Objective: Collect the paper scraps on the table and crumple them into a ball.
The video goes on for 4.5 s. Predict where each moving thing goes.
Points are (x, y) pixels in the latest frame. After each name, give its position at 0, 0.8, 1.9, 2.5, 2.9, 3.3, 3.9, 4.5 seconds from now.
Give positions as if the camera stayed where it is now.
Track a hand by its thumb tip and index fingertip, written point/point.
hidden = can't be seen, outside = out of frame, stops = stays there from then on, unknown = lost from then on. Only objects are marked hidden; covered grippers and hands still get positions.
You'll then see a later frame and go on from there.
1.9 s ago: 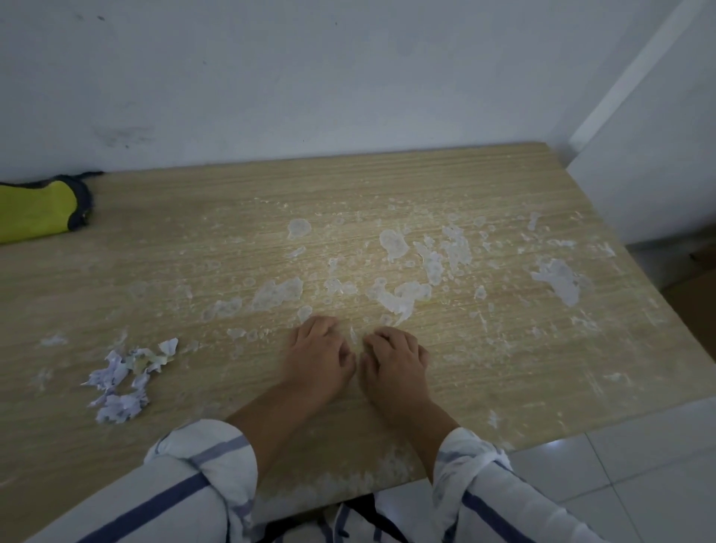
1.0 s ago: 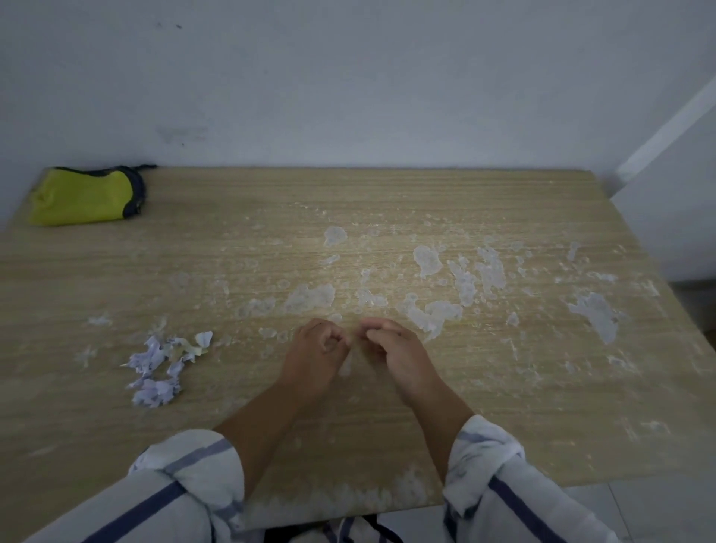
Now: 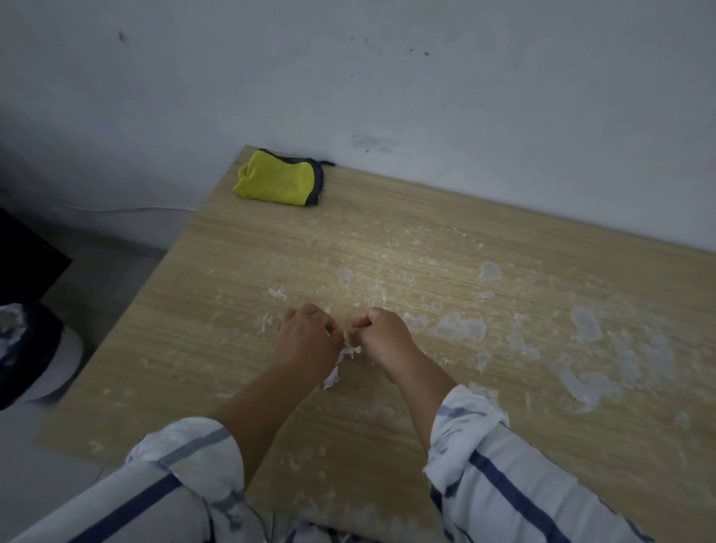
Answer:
left hand: (336, 323)/(333, 329) (338, 328)/(338, 327) (554, 421)/(529, 372) (626, 425)/(602, 380) (628, 406)/(612, 386) (624, 398)/(613, 395) (624, 383)/(622, 385) (450, 328)/(456, 321)
right hand: (350, 332)/(348, 327) (378, 331)/(373, 339) (549, 416)/(538, 410) (635, 418)/(636, 401) (638, 417)/(638, 397) (654, 418)/(634, 400) (632, 395)/(623, 388) (478, 356)/(475, 354)

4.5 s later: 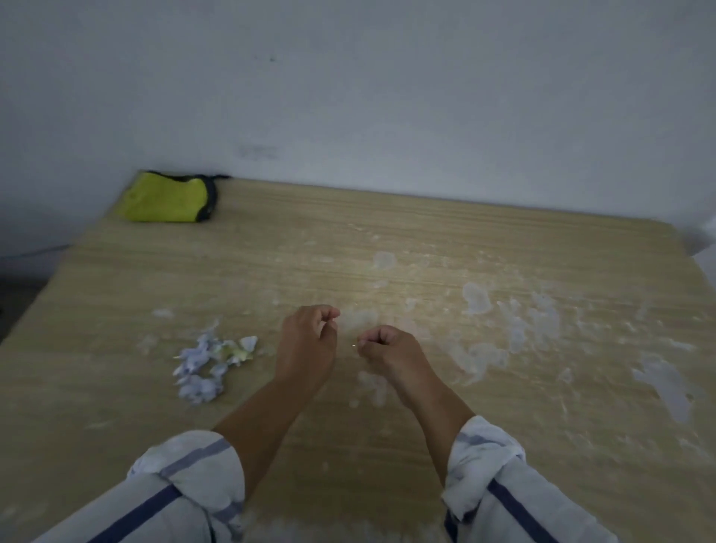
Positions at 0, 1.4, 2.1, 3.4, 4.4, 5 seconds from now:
white paper scraps: (208, 365) (217, 359) (198, 371) (188, 362) (229, 351) (238, 353)
left hand: (328, 321)/(335, 314) (199, 364)/(223, 331) (198, 388)/(196, 331) (190, 370)/(202, 361) (218, 385)/(218, 362) (229, 366)/(242, 367)
right hand: (358, 345)/(356, 343) (253, 334)/(244, 338) (199, 395)/(213, 333) (196, 371)/(196, 331) (226, 338)/(218, 335) (241, 351)/(236, 348)

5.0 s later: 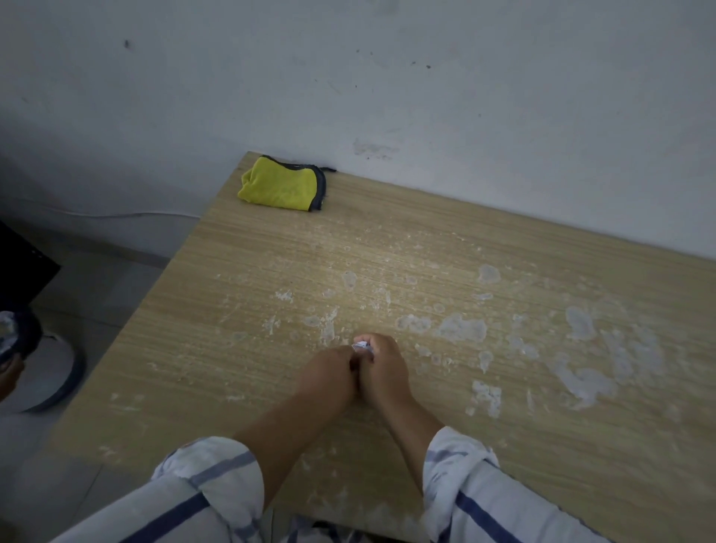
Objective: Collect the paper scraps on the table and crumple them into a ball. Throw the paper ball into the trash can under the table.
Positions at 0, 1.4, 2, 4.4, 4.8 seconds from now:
white paper scraps: (361, 347) (409, 341) (408, 330) hidden hidden
left hand: (353, 359)/(360, 361) (354, 343)/(363, 334) (388, 333)/(390, 338) outside outside
right hand: (363, 345)/(354, 341) (402, 340)/(397, 340) (407, 328)/(399, 326) unknown

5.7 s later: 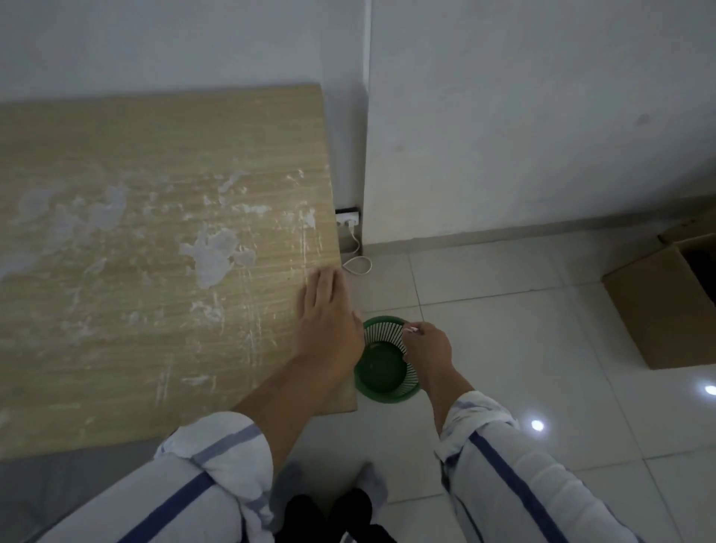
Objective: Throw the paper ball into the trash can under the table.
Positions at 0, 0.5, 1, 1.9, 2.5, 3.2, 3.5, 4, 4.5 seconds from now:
white paper scraps: (412, 329) (388, 358) (387, 353) (380, 360) (380, 360) hidden hidden hidden hidden
left hand: (352, 306)/(334, 262) (355, 288)/(332, 241) (357, 289)/(336, 239) (358, 291)/(338, 240) (354, 293)/(332, 242) (256, 292)/(243, 256) (120, 243)/(110, 208) outside outside
right hand: (411, 333)/(405, 329) (391, 350)/(396, 346) (400, 354)/(405, 352) (401, 352)/(400, 354) (380, 319)/(375, 324) (283, 281)/(284, 265) (147, 229)/(155, 217) outside outside

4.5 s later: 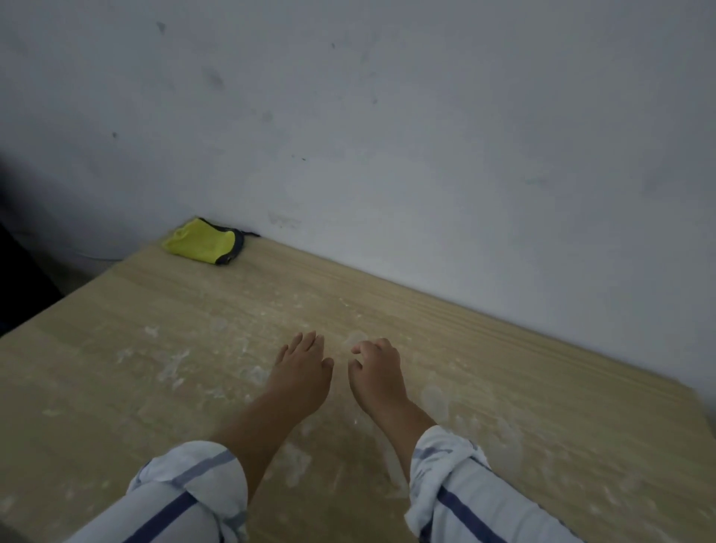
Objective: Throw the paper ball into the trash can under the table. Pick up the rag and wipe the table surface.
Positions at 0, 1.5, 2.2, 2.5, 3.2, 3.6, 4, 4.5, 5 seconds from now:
yellow rag with dark trim: (204, 242) (237, 353) (236, 353) (148, 363) (167, 342) (117, 307) (78, 296) (70, 295) (101, 278)
left hand: (329, 353)/(319, 328) (211, 350)/(224, 345) (248, 383)/(257, 352) (170, 375)/(169, 356) (183, 356)/(193, 330) (136, 309)/(136, 297) (89, 297)/(87, 294) (77, 297)/(76, 299) (112, 278)/(110, 273)
right hand: (357, 358)/(354, 349) (235, 367)/(239, 375) (280, 385)/(295, 369) (245, 367)/(258, 354) (234, 358)/(252, 343) (222, 342)/(238, 331) (209, 339)/(223, 328) (208, 338)/(224, 327) (195, 326)/(211, 315)

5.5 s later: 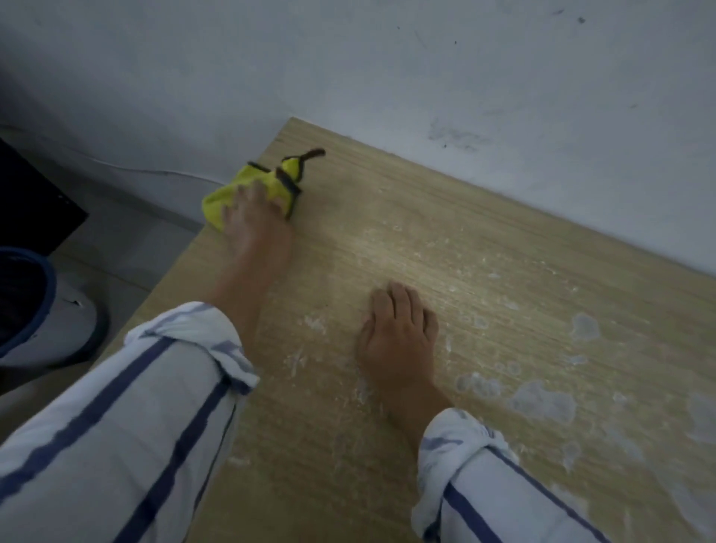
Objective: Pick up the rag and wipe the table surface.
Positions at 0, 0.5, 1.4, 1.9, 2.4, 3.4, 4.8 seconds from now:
yellow rag with dark trim: (255, 195) (236, 245) (214, 355) (211, 337) (272, 379) (204, 455) (398, 371)
left hand: (271, 202)/(261, 191) (262, 254)/(254, 250) (251, 380)/(225, 338) (215, 335)/(175, 322) (328, 416)/(298, 350) (222, 479)/(214, 455) (304, 372)/(300, 329)
right hand: (371, 318)/(379, 296) (370, 314)/(378, 293) (346, 391)/(352, 360) (347, 393)/(353, 363) (386, 381)/(394, 354) (351, 400)/(357, 365) (363, 370)/(385, 337)

